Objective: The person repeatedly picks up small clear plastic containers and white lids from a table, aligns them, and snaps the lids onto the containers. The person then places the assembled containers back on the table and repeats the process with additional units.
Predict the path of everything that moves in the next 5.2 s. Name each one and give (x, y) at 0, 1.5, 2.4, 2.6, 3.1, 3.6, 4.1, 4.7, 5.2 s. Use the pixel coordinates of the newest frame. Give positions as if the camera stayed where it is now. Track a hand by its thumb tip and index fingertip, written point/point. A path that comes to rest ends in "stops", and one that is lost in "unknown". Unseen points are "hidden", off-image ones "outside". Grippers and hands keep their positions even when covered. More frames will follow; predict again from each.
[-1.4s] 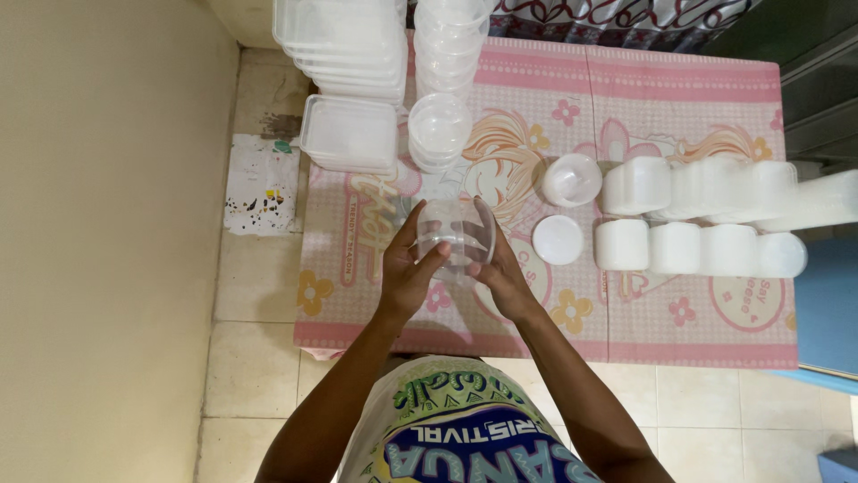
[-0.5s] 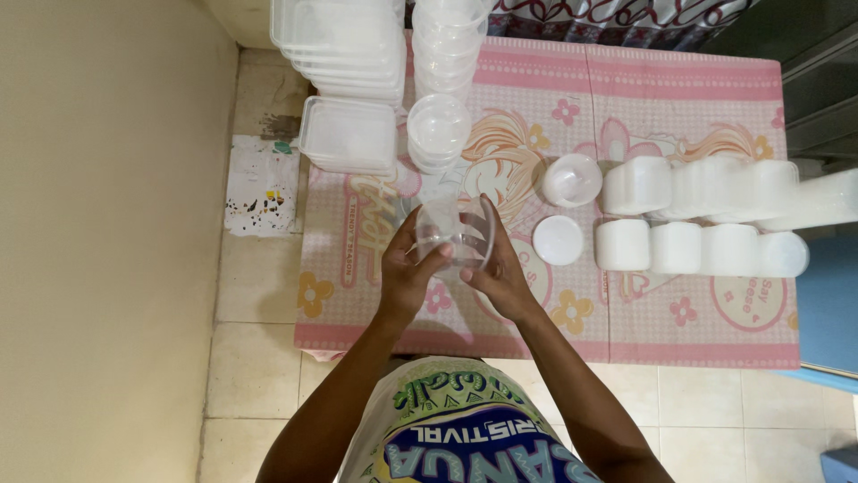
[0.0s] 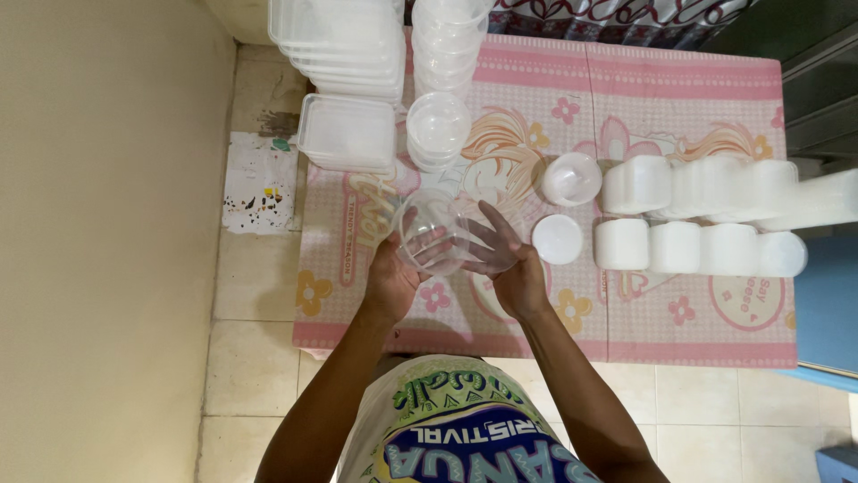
small clear round plastic container: (434, 232) (468, 238) (492, 241) (494, 241) (517, 230) (540, 213) (571, 180) stops
round translucent plastic lid: (480, 237) (553, 243) (548, 240) (547, 240) (559, 239) stops
left hand: (390, 233)/(415, 209) (443, 221)/(447, 226) (472, 213)/(472, 219) (474, 213)/(474, 220) (489, 209)/(488, 217) (518, 198)/(511, 198) (452, 215)/(453, 219) (424, 229)/(426, 231) (410, 151)/(388, 143)
right hand: (513, 243)/(484, 205) (564, 258)/(570, 249) (557, 259)/(575, 247) (555, 258)/(575, 245) (558, 235)/(547, 231) (564, 220)/(559, 211) (590, 190)/(595, 192) (591, 184)/(609, 177) (488, 132)/(490, 129)

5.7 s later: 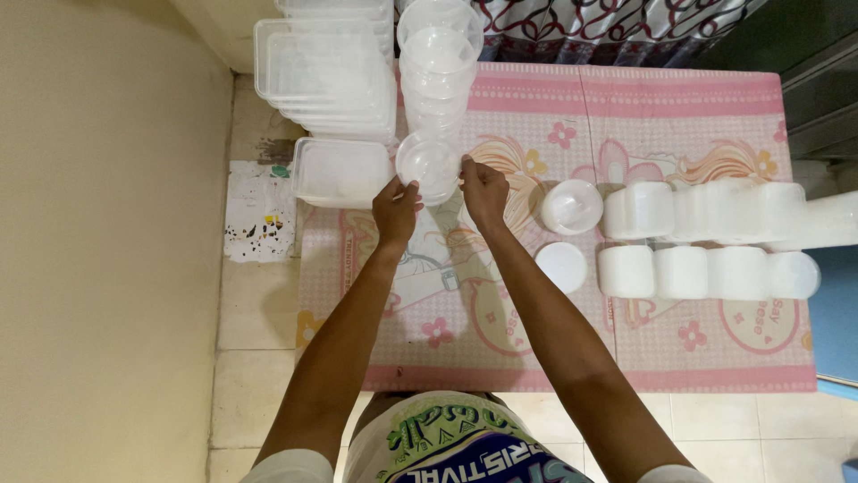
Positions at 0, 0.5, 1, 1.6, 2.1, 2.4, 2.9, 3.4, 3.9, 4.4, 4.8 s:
small clear round plastic container: (429, 165) (445, 181) (438, 269) (443, 275) (446, 277) (444, 277) (440, 275) (446, 279) (449, 278) (436, 276) (437, 278)
round translucent plastic lid: (429, 160) (445, 174) (456, 271) (463, 276) (470, 277) (462, 279) (458, 275) (466, 276) (469, 275) (456, 276) (457, 279)
left hand: (415, 182)/(411, 170) (422, 210)/(412, 195) (445, 296)/(415, 237) (452, 289)/(428, 242) (446, 281)/(429, 240) (452, 313)/(422, 236) (441, 277)/(432, 241) (446, 266)/(448, 258) (467, 322)/(427, 238) (448, 299)/(426, 238) (449, 298)/(426, 240)
right hand: (464, 158)/(458, 175) (479, 197)/(471, 201) (471, 278)/(469, 289) (449, 316)/(465, 230) (462, 291)/(466, 231) (465, 273)/(461, 239) (444, 314)/(459, 229) (462, 288)/(463, 238) (472, 264)/(459, 247) (448, 315)/(461, 230) (460, 311)/(458, 233)

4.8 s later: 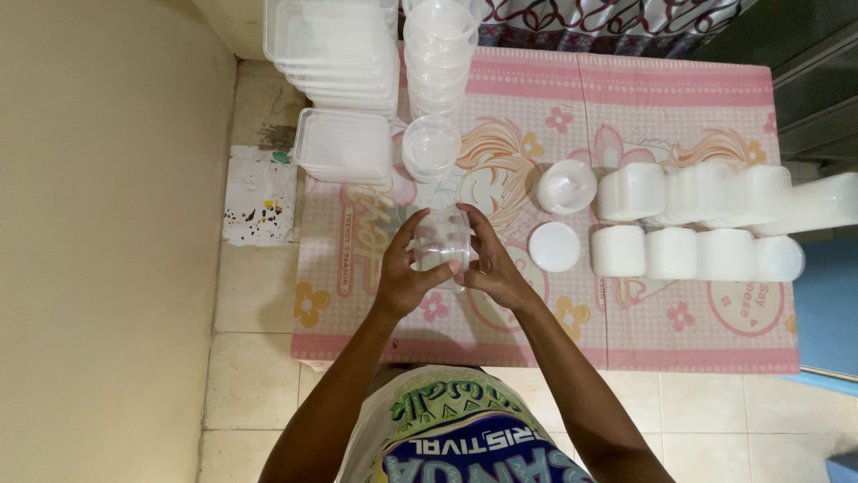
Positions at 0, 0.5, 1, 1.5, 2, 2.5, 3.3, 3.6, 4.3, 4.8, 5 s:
small clear round plastic container: (441, 246) (440, 245) (438, 244) (437, 255) (440, 246) (437, 239) (441, 246) (431, 247) (424, 230) (409, 240) (411, 242)
round translucent plastic lid: (461, 246) (460, 244) (460, 242) (456, 255) (460, 247) (457, 238) (462, 241) (464, 236) (467, 234) (474, 233) (480, 238)
left hand: (452, 268)/(429, 213) (452, 256)/(433, 216) (446, 247)/(437, 212) (441, 244)/(447, 229) (444, 248)/(437, 212) (443, 248)/(430, 204) (462, 279)/(428, 209) (454, 277)/(416, 217) (438, 261)/(396, 202) (372, 244)/(404, 212) (373, 244)/(410, 223)
right hand: (462, 280)/(461, 206) (461, 271)/(472, 197) (452, 279)/(465, 198) (450, 292)/(455, 201) (450, 290)/(456, 202) (448, 290)/(468, 202) (479, 230)/(475, 204) (484, 240)/(482, 204) (494, 235)/(488, 221) (503, 231)/(510, 209) (505, 238)/(510, 220)

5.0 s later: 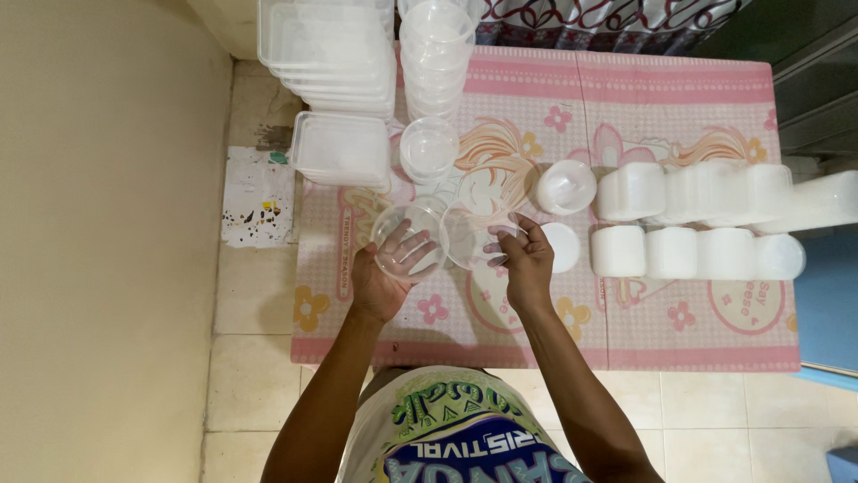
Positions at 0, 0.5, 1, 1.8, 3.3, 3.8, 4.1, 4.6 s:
small clear round plastic container: (409, 241) (409, 253) (420, 243) (475, 242) (572, 183) stops
round translucent plastic lid: (479, 236) (489, 240) (494, 242) (549, 246) stops
left hand: (371, 244)/(408, 222) (375, 249)/(404, 241) (392, 248)/(396, 239) (439, 248)/(443, 237) (433, 243)/(434, 233) (416, 250)/(421, 241) (414, 251)/(417, 241) (409, 194)/(392, 189)
right hand: (504, 236)/(509, 217) (518, 247)/(515, 235) (519, 258)/(516, 246) (563, 263)/(564, 261) (582, 202)/(572, 203) (578, 202)/(586, 201) (585, 201)/(601, 201) (483, 166)/(480, 172)

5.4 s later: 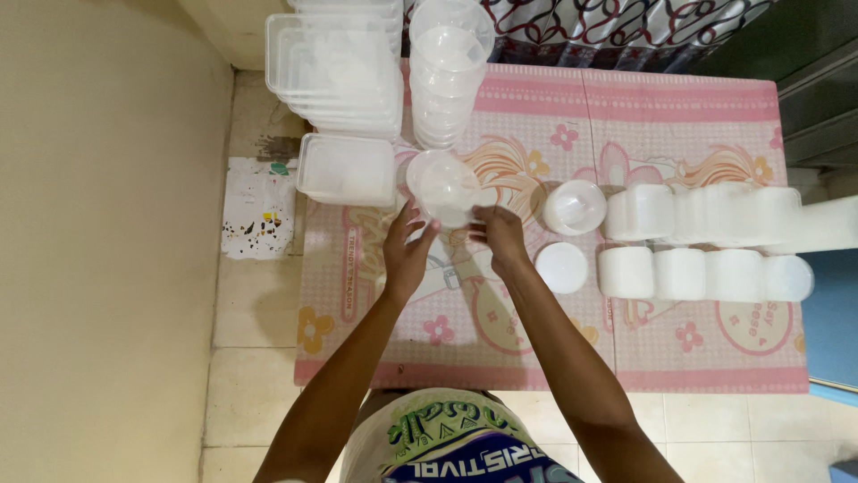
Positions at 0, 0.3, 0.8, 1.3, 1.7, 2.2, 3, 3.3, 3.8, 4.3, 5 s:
small clear round plastic container: (446, 192) (440, 248) (435, 265) (445, 272) (444, 278) (451, 276) (446, 279) (451, 276) (439, 277) (443, 259) (428, 255)
round translucent plastic lid: (448, 186) (452, 247) (453, 267) (465, 270) (464, 276) (473, 274) (466, 277) (474, 270) (458, 274) (475, 258) (476, 250)
left hand: (437, 225)/(412, 198) (444, 280)/(405, 220) (443, 286)/(417, 231) (455, 297)/(433, 239) (453, 283)/(439, 244) (464, 319)/(432, 235) (430, 257)/(443, 260) (467, 313)/(434, 232) (443, 273)/(430, 232) (452, 276)/(426, 230) (388, 262)/(409, 232)
right hand: (480, 209)/(473, 214) (478, 261)/(471, 265) (479, 273)/(474, 252) (455, 317)/(465, 232) (459, 306)/(460, 235) (464, 296)/(465, 228) (455, 322)/(465, 232) (471, 282)/(465, 237) (449, 326)/(468, 230) (463, 294)/(474, 223) (496, 254)/(476, 236)

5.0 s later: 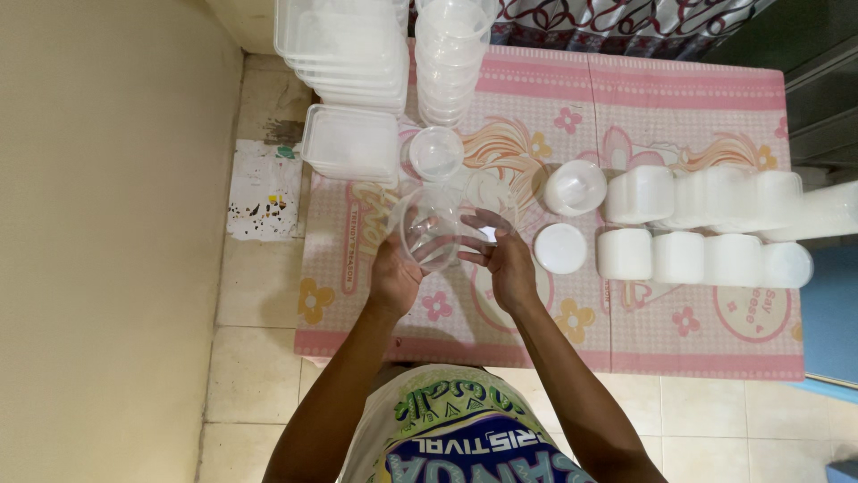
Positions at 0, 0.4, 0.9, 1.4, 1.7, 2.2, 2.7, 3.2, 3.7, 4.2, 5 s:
small clear round plastic container: (432, 228) (419, 241) (422, 248) (427, 248) (440, 245) (448, 246) (450, 246) (484, 236) (568, 187) stops
round translucent plastic lid: (480, 224) (487, 227) (489, 237) (514, 245) (548, 247) (551, 250) (559, 248) stops
left hand: (392, 234)/(412, 208) (387, 236)/(414, 218) (390, 236)/(404, 235) (399, 237)/(409, 241) (413, 236)/(421, 241) (421, 233)/(431, 236) (424, 233)/(433, 235) (453, 224)/(448, 222) (436, 228)/(444, 232) (422, 230)/(432, 234) (402, 227)/(398, 219)
right hand: (500, 229)/(480, 213) (496, 237)/(493, 235) (502, 258)/(510, 233) (524, 266)/(528, 249) (558, 266)/(566, 256) (560, 267)/(576, 266) (526, 247)/(520, 238) (522, 231)/(504, 225) (597, 197)/(589, 196) (593, 205)/(594, 203) (551, 186)/(572, 173)

